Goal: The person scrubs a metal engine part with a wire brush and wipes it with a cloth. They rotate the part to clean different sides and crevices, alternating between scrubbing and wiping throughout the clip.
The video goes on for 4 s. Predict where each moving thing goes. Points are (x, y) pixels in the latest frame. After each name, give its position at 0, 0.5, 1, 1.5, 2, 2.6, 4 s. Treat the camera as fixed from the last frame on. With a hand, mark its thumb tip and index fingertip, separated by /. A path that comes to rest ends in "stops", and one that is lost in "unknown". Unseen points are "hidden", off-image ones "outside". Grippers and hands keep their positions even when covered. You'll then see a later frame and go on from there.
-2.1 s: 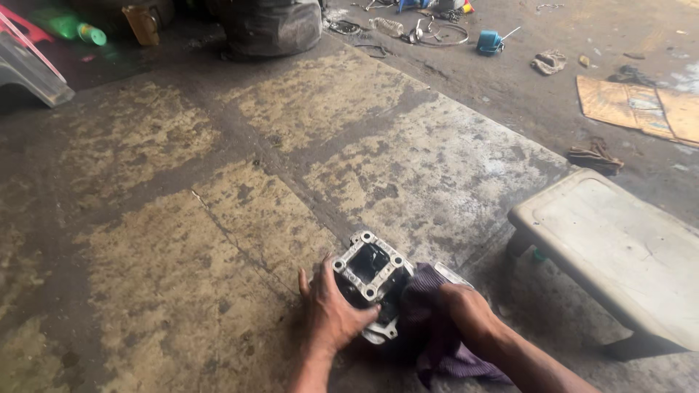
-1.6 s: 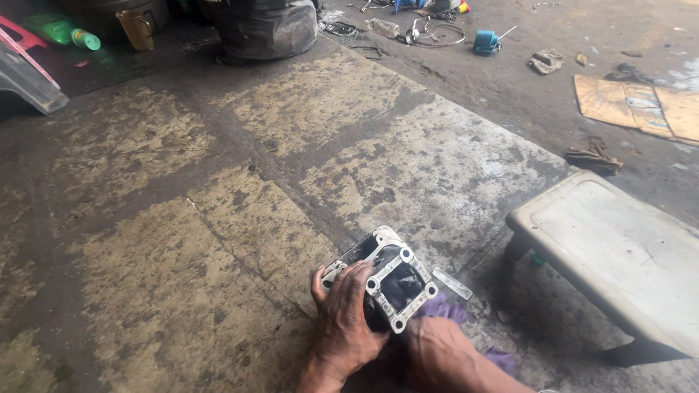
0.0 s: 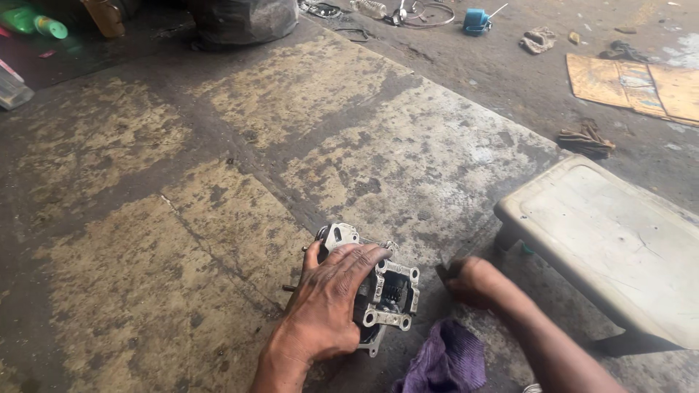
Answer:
thin flat metal scrubbing tool: (446, 275) (425, 287) (405, 258) (393, 276) (402, 269) (395, 271) (396, 264)
left hand: (348, 319)/(379, 245) (343, 316)/(377, 243) (341, 307)/(367, 242) (343, 313)/(365, 243) (342, 314)/(366, 243) (344, 306)/(368, 241) (335, 303)/(362, 236)
right hand: (446, 269)/(451, 261) (433, 290)/(431, 279) (418, 266)/(422, 253) (398, 287)/(398, 280) (398, 286)/(406, 274) (395, 283)/(405, 279) (394, 285)/(399, 272)

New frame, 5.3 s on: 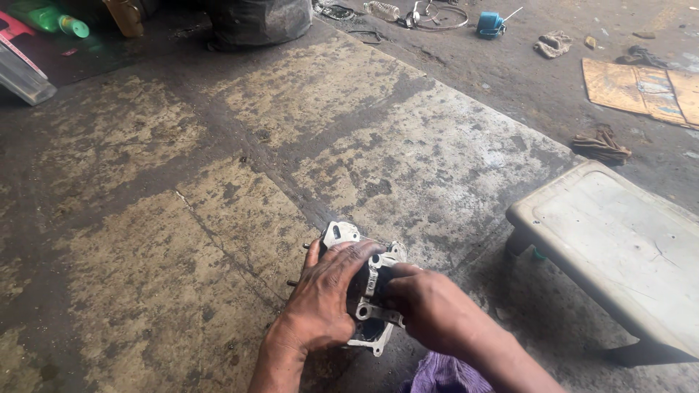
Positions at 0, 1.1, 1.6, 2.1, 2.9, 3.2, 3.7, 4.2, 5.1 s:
metal engine cylinder head: (365, 288) (369, 289) (367, 292) (369, 290) (374, 284) (376, 289) (379, 285) (381, 289) (364, 320)
thin flat metal scrubbing tool: (388, 275) (391, 278) (392, 281) (393, 277) (398, 275) (403, 279) (405, 279) (401, 291) (392, 290)
left hand: (362, 307)/(375, 239) (354, 311)/(379, 240) (348, 313)/(378, 241) (354, 312)/(383, 241) (349, 308)/(386, 240) (361, 317)/(393, 243) (358, 310)/(396, 241) (356, 311)/(398, 243) (333, 280)/(334, 238)
right hand: (394, 300)/(389, 301) (389, 305)/(385, 301) (383, 308)/(387, 301) (387, 303)/(389, 290) (402, 297)/(405, 294) (411, 298)/(405, 294) (404, 295)/(407, 297) (409, 306)/(404, 307) (402, 311)/(390, 276)

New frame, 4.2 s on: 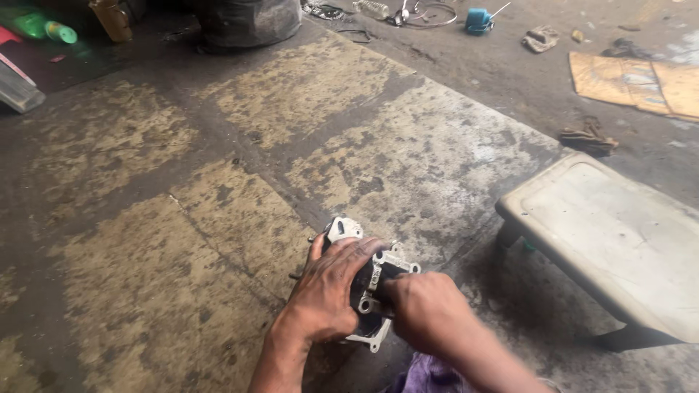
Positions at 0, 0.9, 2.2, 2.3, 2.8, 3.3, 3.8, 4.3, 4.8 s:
metal engine cylinder head: (366, 284) (349, 315) (353, 302) (353, 301) (354, 300) (362, 299) (363, 300) (367, 303) (361, 303)
thin flat metal scrubbing tool: (386, 286) (376, 285) (376, 316) (376, 303) (376, 295) (387, 295) (397, 302) (481, 279) (393, 306)
left hand: (342, 306)/(381, 239) (317, 277)/(317, 236) (336, 266)/(310, 254) (336, 265)/(311, 254) (334, 263)/(309, 254) (342, 264)/(317, 255) (350, 267)/(324, 253) stops
right hand: (393, 300)/(390, 302) (386, 304)/(373, 271) (381, 318)/(383, 322) (384, 312)/(385, 316) (373, 311)/(382, 309) (393, 308)/(390, 311) (414, 310)/(401, 315) (491, 296)/(467, 284) (406, 325)/(395, 306)

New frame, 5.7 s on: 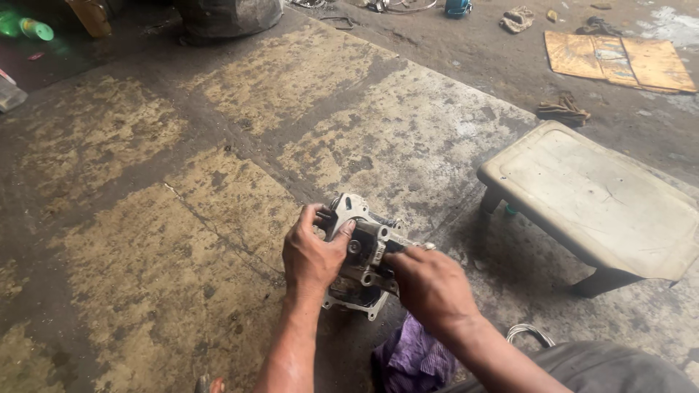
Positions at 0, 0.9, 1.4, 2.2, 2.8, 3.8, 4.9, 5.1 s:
left hand: (352, 221)/(331, 212) (356, 220)/(331, 208) (340, 209)/(335, 208) (342, 208)/(334, 208) (342, 209)/(337, 210) (337, 208)/(329, 209) stops
right hand: (399, 269)/(391, 262) (404, 265)/(397, 267) (400, 263)/(391, 261) (408, 256)/(396, 254) (402, 261)/(396, 263) (384, 263)/(390, 265) (394, 252)/(382, 256) (392, 251)/(391, 258)

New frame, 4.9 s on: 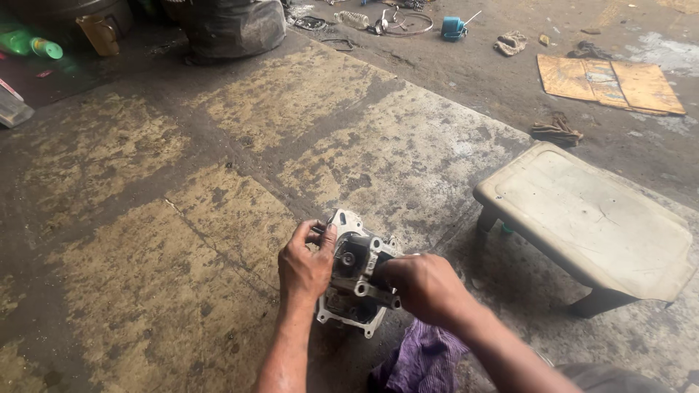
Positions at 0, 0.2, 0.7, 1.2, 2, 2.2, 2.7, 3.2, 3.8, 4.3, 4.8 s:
thin flat metal scrubbing tool: (379, 273) (381, 264) (385, 262) (428, 251) (399, 250) (396, 243) (379, 234) (373, 233) (378, 229) stops
right hand: (388, 273)/(377, 277) (386, 272)/(386, 279) (392, 271)/(389, 273) (437, 254)/(433, 243) (408, 250)/(402, 243) (408, 239)/(399, 231) (388, 239)/(382, 226) (380, 244)/(375, 227) (387, 244)/(376, 229) (388, 244)/(377, 226) (391, 239)/(380, 226)

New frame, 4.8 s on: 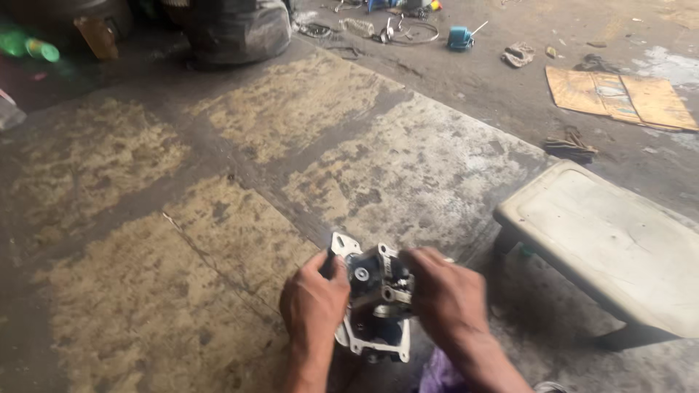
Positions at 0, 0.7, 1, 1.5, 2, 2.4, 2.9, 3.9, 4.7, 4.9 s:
metal engine cylinder head: (371, 297) (393, 282) (386, 288) (386, 294) (381, 292) (374, 288) stops
thin flat metal scrubbing tool: (402, 262) (463, 306) (430, 297) (423, 296) (408, 300) (410, 288) (409, 291) (407, 288) (404, 300) (398, 297)
left hand: (344, 254)/(328, 250) (376, 247)/(339, 237) (352, 245)/(349, 235) (357, 245)/(358, 247) (349, 244)/(351, 246) (338, 245)/(342, 242) stops
right hand: (414, 270)/(401, 255) (466, 324)/(463, 315) (445, 298)/(444, 300) (434, 292)/(440, 303) (416, 299)/(411, 304) (413, 288)/(422, 305) (413, 286)/(423, 304) (414, 285)/(414, 294) (410, 297)/(411, 304) (405, 289)/(406, 294)

